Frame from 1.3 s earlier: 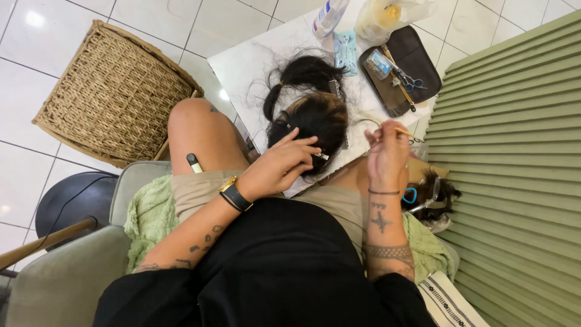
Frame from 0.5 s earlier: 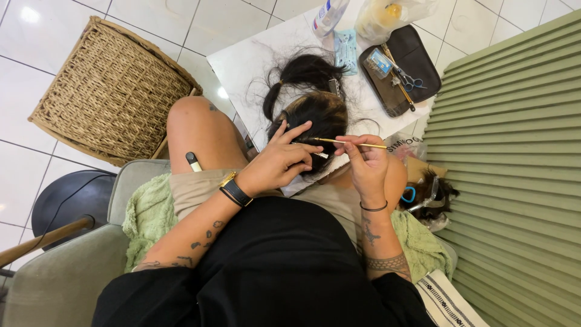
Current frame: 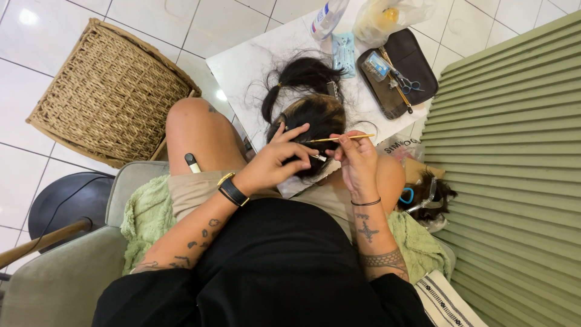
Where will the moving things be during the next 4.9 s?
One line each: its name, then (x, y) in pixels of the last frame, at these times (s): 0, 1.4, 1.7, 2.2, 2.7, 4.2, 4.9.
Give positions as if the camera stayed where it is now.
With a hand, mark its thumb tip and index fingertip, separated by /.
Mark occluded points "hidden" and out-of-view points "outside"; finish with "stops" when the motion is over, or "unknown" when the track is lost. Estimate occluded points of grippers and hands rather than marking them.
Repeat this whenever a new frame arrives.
thin gold hair-knotting hook: (342, 138) (349, 143) (376, 118) (353, 143) (350, 143) (342, 141) (350, 146)
left hand: (310, 165)/(307, 165) (300, 137)/(299, 139) (301, 140)/(300, 141) (313, 167)/(307, 166) (313, 169)/(307, 169) (295, 135)/(295, 136) (302, 137)/(301, 139)
right hand: (343, 137)/(347, 134) (350, 139)/(357, 141) (373, 114)/(381, 117) (355, 139)/(360, 138) (350, 143)/(357, 142) (343, 141)/(350, 137) (352, 142)/(359, 143)

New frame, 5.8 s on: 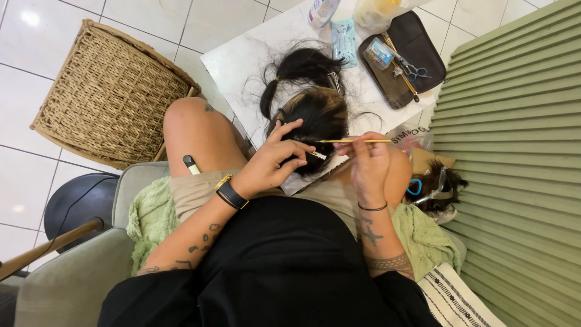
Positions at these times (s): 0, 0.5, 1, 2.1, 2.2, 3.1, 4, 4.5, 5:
thin gold hair-knotting hook: (356, 141) (353, 141) (343, 136) (349, 135) (350, 136) (370, 126) (403, 123) (353, 144) (349, 145)
left hand: (306, 161)/(304, 163) (306, 161)/(304, 162) (301, 154)/(298, 153) (300, 137)/(299, 139) (301, 137)/(299, 139) (302, 139)/(300, 141) (316, 161)/(314, 162) (313, 167)/(307, 166) (313, 167)/(307, 167)
right hand: (359, 137)/(362, 136) (351, 141)/(360, 140) (343, 134)/(349, 131) (350, 134)/(359, 132) (351, 135)/(359, 133) (366, 123)/(375, 125) (403, 120)/(404, 124) (352, 143)/(362, 142) (347, 144)/(357, 144)

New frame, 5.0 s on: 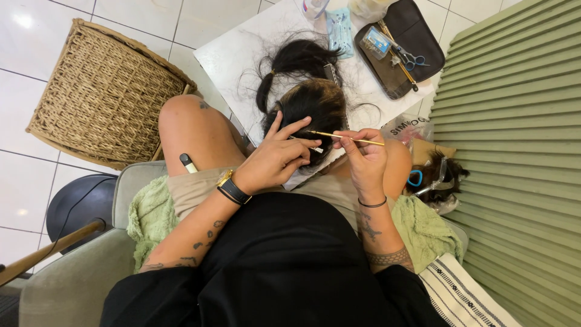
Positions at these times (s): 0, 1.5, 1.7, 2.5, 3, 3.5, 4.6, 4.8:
thin gold hair-knotting hook: (349, 138) (342, 130) (342, 129) (350, 138) (382, 112) (351, 121) (350, 139) (344, 128)
left hand: (312, 161)/(307, 162) (294, 131)/(292, 130) (289, 127)/(289, 128) (295, 130)/(294, 132) (299, 133)/(298, 134) (307, 130)/(304, 131) (314, 162)/(308, 161) (315, 163)/(308, 162)
right hand: (346, 137)/(357, 137) (340, 129)/(347, 126) (340, 129)/(348, 126) (349, 134)/(359, 136) (374, 106)/(383, 110) (354, 124)/(353, 131) (345, 137)/(356, 138) (346, 127)/(352, 125)

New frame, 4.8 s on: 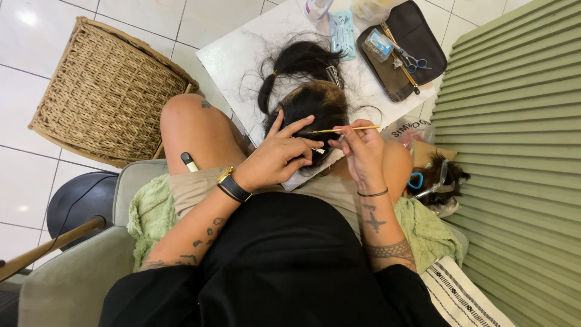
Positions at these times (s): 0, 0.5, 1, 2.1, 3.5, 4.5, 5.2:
thin gold hair-knotting hook: (345, 129) (343, 129) (345, 131) (400, 109) (361, 135) (352, 138) (344, 132)
left hand: (315, 163)/(308, 162) (298, 134)/(295, 132) (289, 127)/(290, 128) (301, 133)/(299, 134) (314, 162)/(309, 161) (315, 161)/(309, 162) (298, 140)/(296, 139)
right hand: (346, 128)/(353, 126) (341, 130)/(349, 126) (343, 129)/(350, 127) (400, 104)/(407, 109) (366, 131)/(368, 130) (351, 136)/(360, 136) (343, 131)/(350, 127)

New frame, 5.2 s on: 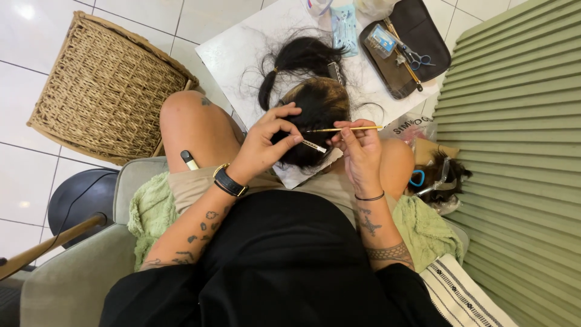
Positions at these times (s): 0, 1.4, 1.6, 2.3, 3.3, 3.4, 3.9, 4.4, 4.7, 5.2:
thin gold hair-knotting hook: (347, 129) (352, 129) (351, 131) (357, 135) (363, 118) (372, 112) (413, 122) (414, 139) (369, 134) (356, 134)
left hand: (300, 138)/(298, 136) (301, 127)/(299, 130) (301, 128)/(300, 131) (303, 128)/(301, 130) (304, 129)/(302, 130) (304, 129)/(302, 130) (328, 119)/(323, 117) (279, 75)/(286, 77) (320, 157)/(316, 157) (319, 157)/(313, 158)
right hand: (346, 128)/(353, 124) (354, 128)/(363, 126) (354, 129)/(362, 128) (358, 130)/(367, 133) (365, 113)/(373, 115) (375, 106)/(382, 109) (419, 120)/(420, 124) (415, 138)/(415, 140) (372, 131)/(377, 131) (354, 132)/(366, 134)

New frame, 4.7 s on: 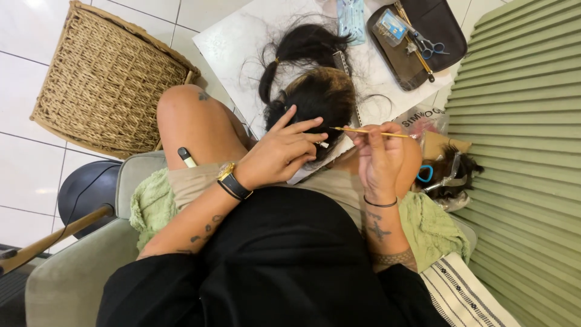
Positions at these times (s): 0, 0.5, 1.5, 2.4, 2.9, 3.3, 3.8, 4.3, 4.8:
thin gold hair-knotting hook: (371, 132) (357, 131) (349, 122) (353, 129) (362, 130) (434, 102) (362, 129) (360, 132) (351, 125)
left hand: (318, 157)/(314, 157) (317, 157)/(312, 157) (299, 129)/(296, 125) (299, 123)/(298, 125) (302, 126)/(301, 129) (304, 135)/(300, 136) (309, 150)/(306, 151) (309, 150)/(306, 150) (300, 133)/(296, 132)
right hand: (375, 129)/(381, 128) (356, 130)/(368, 131) (347, 122)/(355, 117) (352, 127)/(362, 127) (359, 127)/(369, 129) (440, 102)/(441, 106) (362, 128)/(370, 126) (357, 131)/(367, 131) (351, 124)/(357, 120)

